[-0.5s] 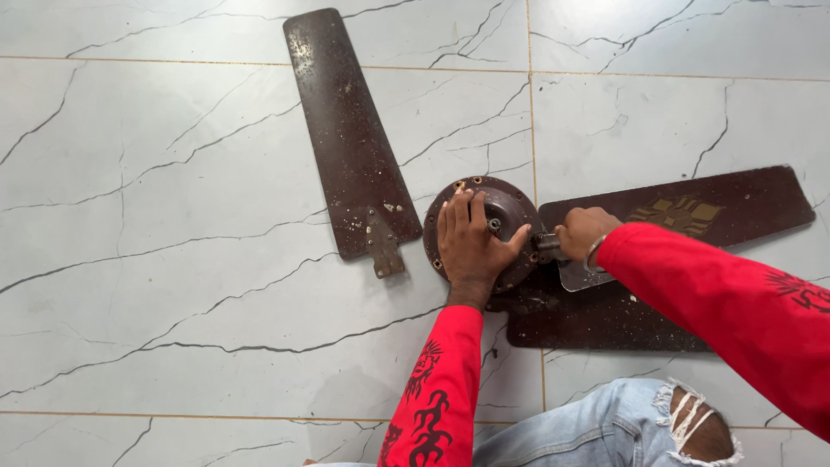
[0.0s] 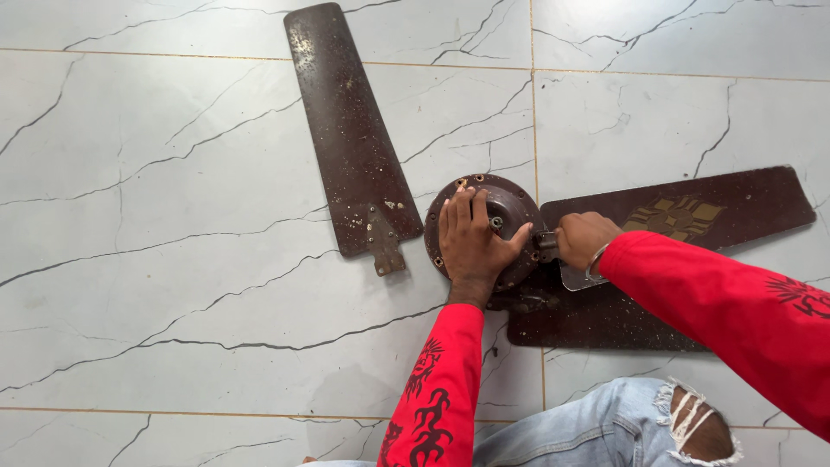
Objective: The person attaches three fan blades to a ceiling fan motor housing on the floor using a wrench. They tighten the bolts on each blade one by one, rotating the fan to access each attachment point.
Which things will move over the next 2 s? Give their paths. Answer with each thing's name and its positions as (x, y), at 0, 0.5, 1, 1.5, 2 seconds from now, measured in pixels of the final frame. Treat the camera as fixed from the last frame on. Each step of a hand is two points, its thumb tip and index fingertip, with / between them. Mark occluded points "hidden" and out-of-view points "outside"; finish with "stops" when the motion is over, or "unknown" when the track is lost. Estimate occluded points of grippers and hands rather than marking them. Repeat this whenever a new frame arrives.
right hand: (559, 229)/(564, 241) (558, 233)/(559, 236) (554, 249)/(563, 262) (562, 235)/(578, 246) (562, 239)/(559, 237)

